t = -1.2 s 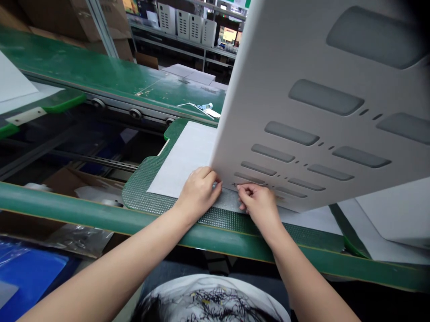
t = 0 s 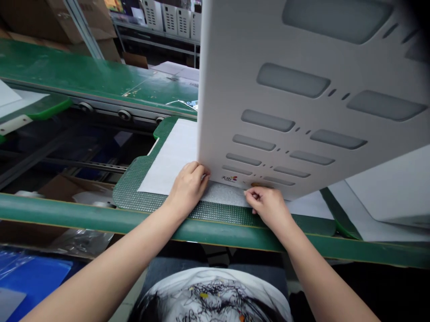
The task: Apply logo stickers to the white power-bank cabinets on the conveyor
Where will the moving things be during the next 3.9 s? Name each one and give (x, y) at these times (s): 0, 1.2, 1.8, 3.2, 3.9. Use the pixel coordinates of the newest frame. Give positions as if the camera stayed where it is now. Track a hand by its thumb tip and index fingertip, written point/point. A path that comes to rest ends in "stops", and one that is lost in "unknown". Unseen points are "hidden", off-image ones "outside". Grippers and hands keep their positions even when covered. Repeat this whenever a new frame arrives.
clear transfer film strip: (245, 190) (282, 221) (300, 246) (286, 258) (232, 253)
left hand: (207, 175)/(207, 175) (271, 222)/(272, 201) (291, 240)/(292, 218) (269, 279)/(255, 264) (233, 259)/(208, 236)
right hand: (247, 194)/(244, 201) (296, 231)/(292, 240) (313, 251)/(310, 261) (318, 265)/(315, 260) (235, 260)/(231, 238)

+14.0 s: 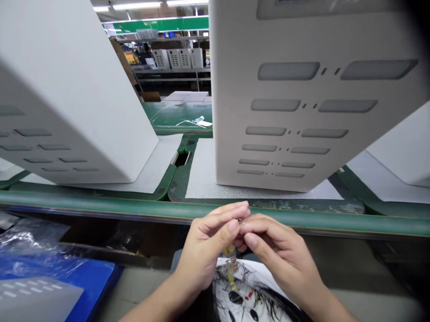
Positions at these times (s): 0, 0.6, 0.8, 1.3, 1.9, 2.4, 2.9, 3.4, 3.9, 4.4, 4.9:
clear sticker with colourful logos: (232, 256) (242, 235) (238, 233) (236, 228) (232, 226) (230, 225) (229, 226) (229, 227) (232, 236) (223, 222) (219, 211)
left hand: (238, 224)/(248, 212) (243, 226)/(255, 211) (236, 222)/(248, 206) (234, 223)/(245, 204) (235, 230)/(244, 208) (231, 229)/(239, 207) (231, 230)/(240, 208) (231, 230)/(240, 209) (228, 223)/(232, 226) (199, 194)/(198, 200) (201, 222)/(196, 206)
right hand: (246, 238)/(237, 238) (250, 227)/(247, 242) (249, 229)/(237, 228) (244, 230)/(236, 229) (242, 227)/(240, 238) (242, 232)/(235, 232) (241, 231)/(237, 238) (241, 229)/(238, 237) (242, 233)/(229, 225) (254, 241)/(240, 238) (269, 226)/(264, 225)

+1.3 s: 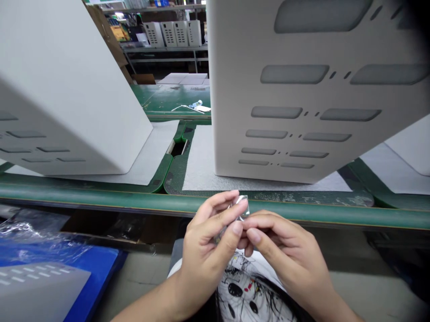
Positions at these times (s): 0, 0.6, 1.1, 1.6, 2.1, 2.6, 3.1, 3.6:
clear sticker with colourful logos: (238, 231) (233, 229) (231, 228) (230, 228) (230, 229) (233, 240) (222, 221) (217, 210)
left hand: (236, 225)/(250, 204) (236, 232)/(249, 208) (231, 231)/(242, 207) (232, 232)/(243, 208) (232, 231)/(243, 208) (229, 225)/(233, 228) (195, 189)/(193, 197) (197, 220)/(191, 203)
right hand: (247, 233)/(239, 233) (245, 230)/(243, 242) (245, 236)/(236, 237) (244, 234)/(240, 244) (244, 232)/(240, 243) (244, 236)/(230, 229) (258, 243)/(242, 241) (278, 230)/(274, 231)

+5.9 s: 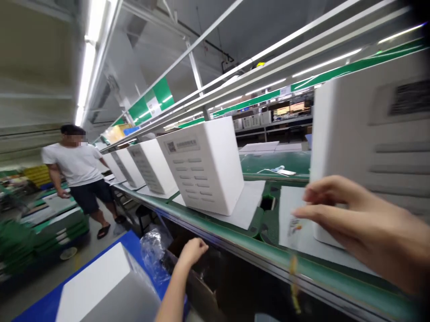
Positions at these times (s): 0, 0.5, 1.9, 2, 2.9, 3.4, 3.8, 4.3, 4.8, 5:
clear sticker with colourful logos: (294, 259) hidden (407, 251) (408, 258) outside (427, 259) stops
left hand: (208, 247)/(206, 247) outside (347, 215)/(333, 211) (345, 223)/(331, 220) (375, 249)/(366, 250) (364, 238)/(358, 239) stops
right hand: (329, 222)/(294, 219) outside outside outside outside outside outside outside outside outside

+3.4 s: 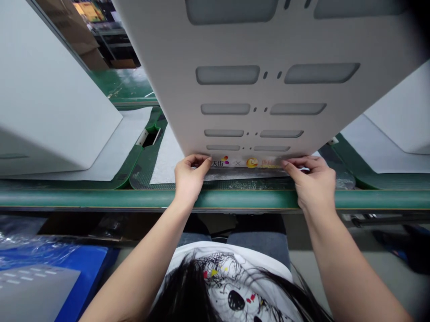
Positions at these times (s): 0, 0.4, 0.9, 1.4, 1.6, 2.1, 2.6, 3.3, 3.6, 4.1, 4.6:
clear sticker with colourful logos: (245, 163) (244, 162) (244, 162) (245, 161) (245, 161) (244, 161) (243, 161) (235, 160) stops
left hand: (212, 159)/(210, 161) (212, 159)/(210, 160) (213, 158)/(211, 160) (214, 157)/(211, 158) (214, 157)/(211, 159) (212, 157)/(210, 160) (204, 159)/(176, 134) (195, 157)/(174, 127) (194, 158)/(173, 127) (190, 160)/(170, 127) (231, 160)/(197, 130)
right hand: (282, 161)/(286, 160) (281, 159)/(286, 158) (281, 159)/(284, 159) (281, 159)/(283, 158) (281, 159)/(283, 158) (280, 159)/(283, 159) (274, 169)/(292, 181) (212, 179)/(226, 179) (229, 179)/(241, 178) (260, 181)/(270, 178) (263, 170)/(268, 177)

